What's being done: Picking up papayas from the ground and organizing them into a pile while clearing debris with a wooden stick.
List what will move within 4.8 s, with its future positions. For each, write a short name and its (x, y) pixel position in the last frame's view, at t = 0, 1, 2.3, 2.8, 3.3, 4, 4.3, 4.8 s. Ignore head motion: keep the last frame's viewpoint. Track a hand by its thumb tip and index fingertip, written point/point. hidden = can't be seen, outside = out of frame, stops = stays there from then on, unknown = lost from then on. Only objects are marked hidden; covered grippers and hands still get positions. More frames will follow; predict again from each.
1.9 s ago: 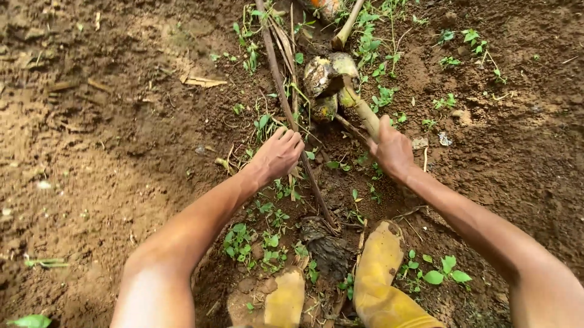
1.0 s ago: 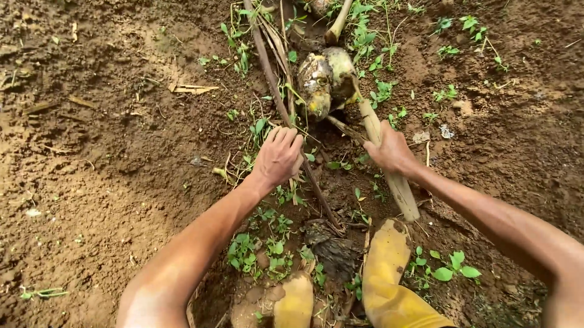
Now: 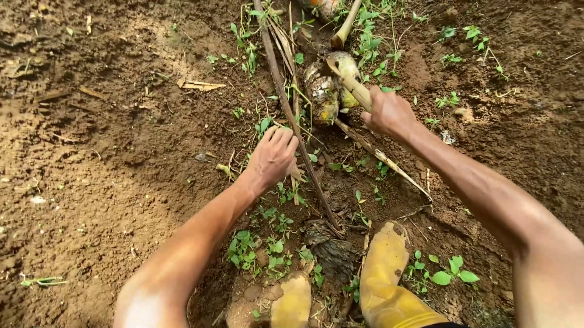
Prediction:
wooden-handled sickle: (363, 97) (448, 127) (472, 164) outside outside outside (475, 137) (426, 93)
brown moldy rotten papaya: (322, 93) (377, 71) (456, 64) outside hidden hidden hidden hidden
left hand: (293, 153)/(293, 145) (288, 127)/(287, 114) (320, 124)/(323, 112) outside outside (499, 144)/(489, 139) (368, 109)/(353, 105) (301, 86)/(290, 80)
right hand: (366, 115)/(374, 109) (428, 131)/(429, 123) (457, 150)/(463, 153) outside outside outside (463, 130)/(463, 129) (410, 83)/(415, 89)

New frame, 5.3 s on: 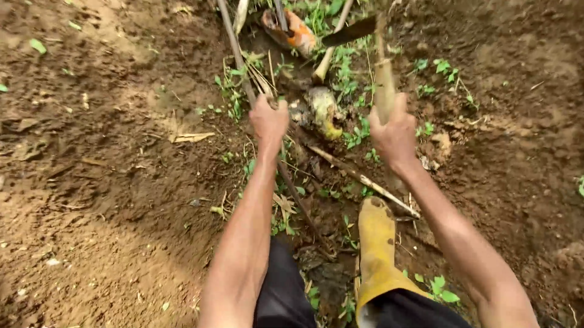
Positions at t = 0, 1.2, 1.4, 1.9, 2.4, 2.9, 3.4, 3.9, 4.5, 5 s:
wooden-handled sickle: (386, 96) (422, 171) (476, 194) outside outside outside outside outside (417, 97) (388, 19)
pale green-yellow rotten papaya: (324, 113) (375, 90) (442, 97) outside hidden hidden hidden hidden hidden hidden
left hand: (280, 105)/(275, 101) (292, 93)/(285, 82) (352, 100)/(346, 86) (524, 192)/(521, 173) (495, 225)/(499, 211) (477, 232)/(485, 216) (464, 234)/(471, 219) (490, 229)/(500, 205) (389, 105)/(382, 93) (323, 88)/(314, 80)
right hand: (375, 111)/(381, 104) (413, 156)/(409, 160) (467, 176)/(461, 177) outside outside outside outside outside (410, 94)/(416, 89) (373, 33)/(377, 20)

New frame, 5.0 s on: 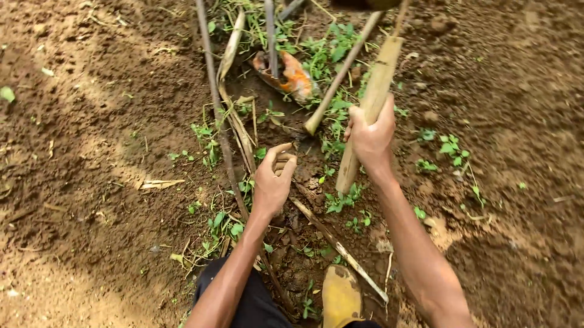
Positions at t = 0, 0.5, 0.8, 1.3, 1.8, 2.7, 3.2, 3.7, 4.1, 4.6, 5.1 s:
wooden-handled sickle: (376, 96) (321, 131) (335, 133) (335, 143) (356, 118) (326, 96) (334, 77) (339, 104) (339, 107) (337, 108) (343, 105)
dark papaya stalk stick: (270, 35) (270, 35) (270, 35) (270, 35) (270, 35) outside outside (243, 1) (241, 6) (255, 61) (267, 78)
left hand: (293, 160)/(289, 145) (248, 144)/(249, 134) (246, 145)/(247, 135) (239, 122)/(241, 115) (275, 84)/(289, 78) (240, 67)/(280, 31) (206, 32)/(241, 0) (226, 50)/(263, 24) (221, 55)/(256, 31) (273, 139)/(278, 137) (276, 118)/(267, 121)
right hand: (357, 109)/(364, 94) (311, 138)/(325, 126) (327, 137)/(328, 134) (327, 150)/(328, 143) (346, 123)/(352, 118) (313, 96)/(315, 97) (323, 94)/(333, 89) (328, 114)/(337, 113) (326, 112)/(333, 113) (326, 112)/(339, 114) (332, 106)/(346, 107)

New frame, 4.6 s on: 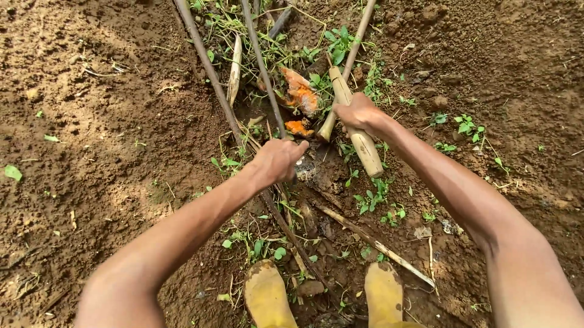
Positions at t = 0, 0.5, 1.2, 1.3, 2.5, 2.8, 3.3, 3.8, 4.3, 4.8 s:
wooden-handled sickle: (349, 108) (356, 103) (350, 105) (350, 103) (345, 111) (342, 109) (338, 111) (345, 118) (350, 119) (307, 123)
split papaya with orange flesh: (294, 91) (294, 91) (294, 91) (294, 91) (294, 91) (294, 91) (294, 91) (292, 80) (311, 77) (303, 64)
dark papaya stalk stick: (266, 77) (274, 91) (296, 140) (299, 133) (291, 136) (316, 168) (332, 196) (321, 189) (334, 176) (291, 158)
left hand: (294, 150)/(299, 147) (288, 129)/(281, 133) (318, 174)/(298, 167) (308, 149)/(288, 136) (289, 130)/(285, 127) (310, 158)/(304, 155) (316, 165)/(306, 162) (308, 161)/(298, 154) (329, 136)/(331, 136) (283, 121)/(283, 117)
right hand: (339, 113)/(350, 113) (347, 106)/(357, 105) (337, 103)/(343, 105) (336, 103)/(344, 102) (334, 107)/(340, 106) (331, 108)/(339, 105) (324, 103)/(333, 97) (334, 113)/(334, 114) (334, 111)/(338, 111) (301, 109)/(311, 110)

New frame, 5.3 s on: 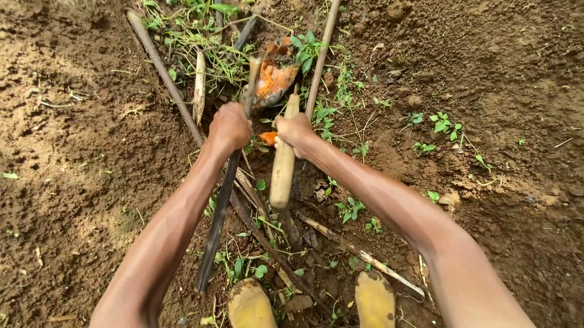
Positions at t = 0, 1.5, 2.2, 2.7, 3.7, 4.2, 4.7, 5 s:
wooden-handled sickle: (287, 138) (277, 141) (306, 120) (302, 136) (531, 199) outside outside outside
split papaya with orange flesh: (274, 77) (271, 74) (264, 70) (266, 78) outside outside hidden hidden
dark papaya stalk stick: (230, 173) (236, 97) (222, 175) (232, 193) (397, 201) outside (566, 181) (502, 113)
left hand: (246, 130)/(241, 128) (234, 100)/(237, 109) (239, 136)/(236, 136) (252, 151)/(247, 142) (443, 178)/(434, 152) outside outside (500, 125)/(510, 110)
right hand: (277, 122)/(285, 124) (273, 124)/(284, 124) (293, 110)/(300, 107) (293, 124)/(297, 121) (517, 176)/(512, 170) outside outside outside

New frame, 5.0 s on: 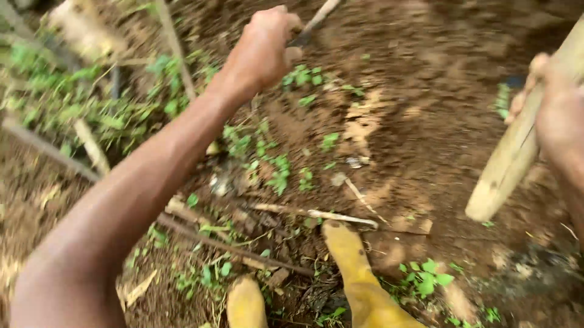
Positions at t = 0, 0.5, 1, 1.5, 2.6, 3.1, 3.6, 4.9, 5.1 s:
wooden-handled sickle: (534, 114) (247, 159) (219, 169) (222, 186) (248, 210) (247, 211) (261, 201) outside (582, 123)
dark papaya stalk stick: (294, 44) (151, 205) (144, 261) (151, 276) (54, 245) (52, 243) (85, 219) outside (414, 46)
small orange papaya chunk: (187, 151) (187, 151) (187, 151) (187, 151) (202, 175) (200, 174) (212, 152) hidden hidden
left hand: (299, 54)/(298, 38) (161, 175)/(160, 169) (146, 206)/(153, 204) (156, 228)/(156, 224) (130, 212)/(135, 213) (123, 198)/(130, 210) (133, 183)/(145, 188) outside (406, 56)/(422, 32)
right hand: (538, 61)/(527, 84) (234, 159)/(237, 152) (216, 179)/(218, 169) (210, 185)/(218, 176) (233, 203)/(249, 195) (230, 202)/(235, 200) (242, 186)/(246, 184) outside (563, 109)/outside

